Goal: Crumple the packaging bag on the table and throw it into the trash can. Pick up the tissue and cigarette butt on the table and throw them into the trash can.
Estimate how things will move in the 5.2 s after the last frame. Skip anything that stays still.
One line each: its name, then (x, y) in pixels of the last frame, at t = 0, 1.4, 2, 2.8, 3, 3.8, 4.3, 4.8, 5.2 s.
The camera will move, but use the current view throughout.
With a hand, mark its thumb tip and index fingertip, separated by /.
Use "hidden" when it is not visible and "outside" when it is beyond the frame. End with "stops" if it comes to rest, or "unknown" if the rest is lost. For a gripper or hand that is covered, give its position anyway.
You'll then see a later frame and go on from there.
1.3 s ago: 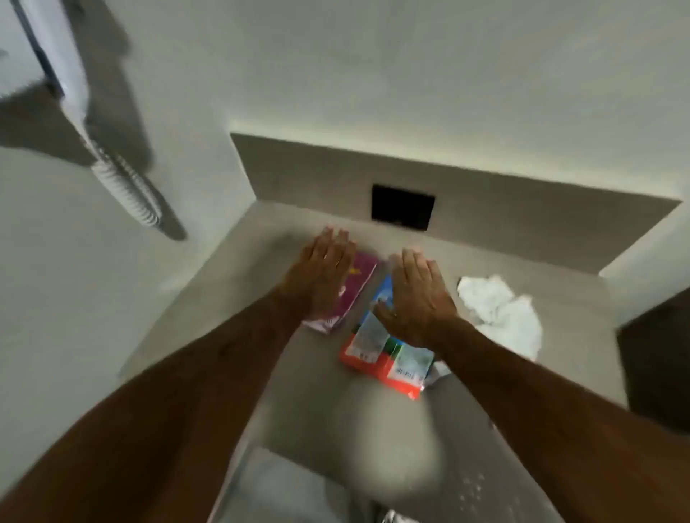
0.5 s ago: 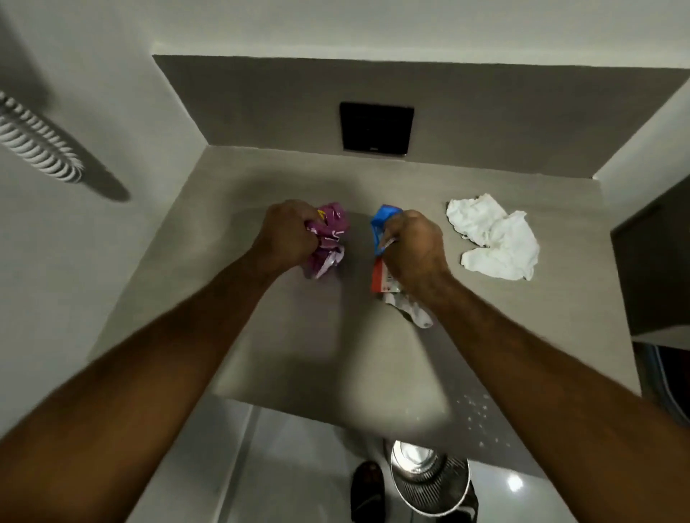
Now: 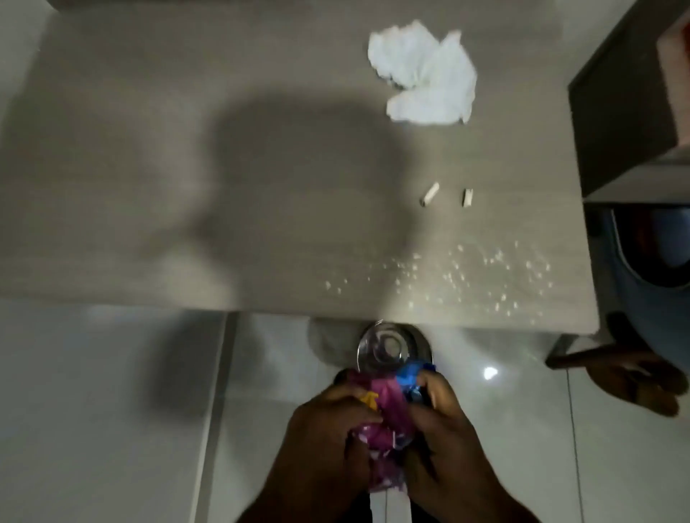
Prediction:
purple snack bag: (382, 426) (400, 350) stops
blue and red snack bag: (412, 380) (412, 353) stops
white tissue: (402, 55) (402, 55) (402, 55) (377, 99) (401, 104) (392, 361) (393, 338) (386, 339) (386, 339)
white tissue: (442, 92) (442, 92) (442, 92) (452, 112) (458, 117) (405, 365) (405, 352) stops
cigarette butt: (430, 194) (430, 194) (430, 194) (430, 194) (430, 194) (430, 194) (430, 194) (430, 194) (440, 176)
left hand: (367, 436)/(390, 426) (394, 397)/(404, 362) (346, 66)/(364, 0) (353, 92)/(354, 88) (360, 111)/(381, 86) (387, 370)/(393, 365) (392, 353)/(400, 337) (417, 210)/(408, 220) (439, 167)/(428, 174)
right hand: (394, 431)/(368, 395) (451, 398)/(445, 352) (502, 68)/(496, 50) (454, 102)/(456, 105) (473, 113)/(466, 99) (409, 373)/(408, 369) (412, 357)/(410, 348) (511, 239)/(518, 216) (492, 178)/(487, 187)

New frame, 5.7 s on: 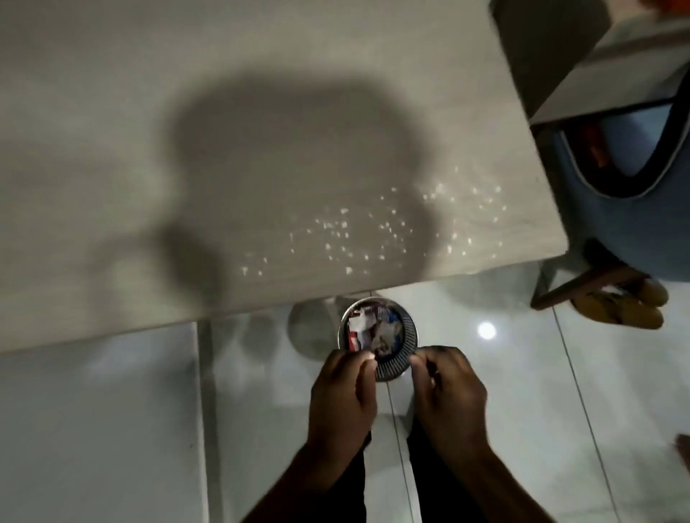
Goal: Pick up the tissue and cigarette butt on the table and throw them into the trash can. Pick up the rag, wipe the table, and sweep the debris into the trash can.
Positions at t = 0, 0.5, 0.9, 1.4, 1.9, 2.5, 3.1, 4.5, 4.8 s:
cigarette butt: (372, 355) (373, 332) hidden hidden hidden hidden hidden hidden hidden
pink-red rag: outside outside outside outside outside outside (472, 341) outside (468, 117)
metal mesh trash can: (377, 338) (377, 338) (377, 338) (377, 338) (377, 338) (377, 338) (377, 338) (402, 377) (391, 382)
left hand: (370, 361)/(372, 356) (376, 335)/(370, 333) (401, 327)/(396, 308) outside outside outside (442, 392)/(432, 352) (393, 377)/(394, 383) (376, 407)/(386, 403)
right hand: (419, 358)/(413, 360) (406, 335)/(404, 336) (422, 329)/(426, 309) outside outside outside (468, 319)/(471, 313) outside (457, 162)/(432, 114)

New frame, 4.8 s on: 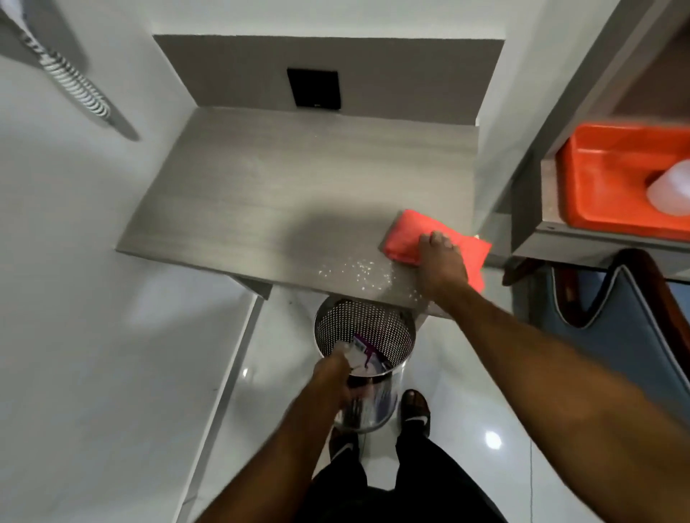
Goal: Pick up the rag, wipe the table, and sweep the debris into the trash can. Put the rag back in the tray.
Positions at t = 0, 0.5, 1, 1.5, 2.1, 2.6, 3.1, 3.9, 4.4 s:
pink-red rag: (434, 247) (389, 356) (357, 261) (410, 237) (395, 376) (396, 369) (396, 365) (663, 191) (622, 160)
metal mesh trash can: (364, 350) (360, 348) (347, 351) (375, 355) (384, 370) stops
left hand: (353, 355)/(359, 362) (357, 363)/(358, 370) (328, 353)/(331, 362) (349, 350)/(353, 359) (370, 376)/(377, 381) (371, 389)/(372, 390) (396, 342)/(394, 355) (669, 128)/(686, 107) (603, 148)/(612, 143)
right hand: (426, 263)/(424, 239) (367, 355)/(361, 336) (333, 272)/(338, 258) (428, 255)/(425, 237) (415, 395)/(406, 356) (404, 388)/(403, 370) (408, 389)/(416, 363) (640, 224)/(633, 222) (624, 183)/(638, 169)

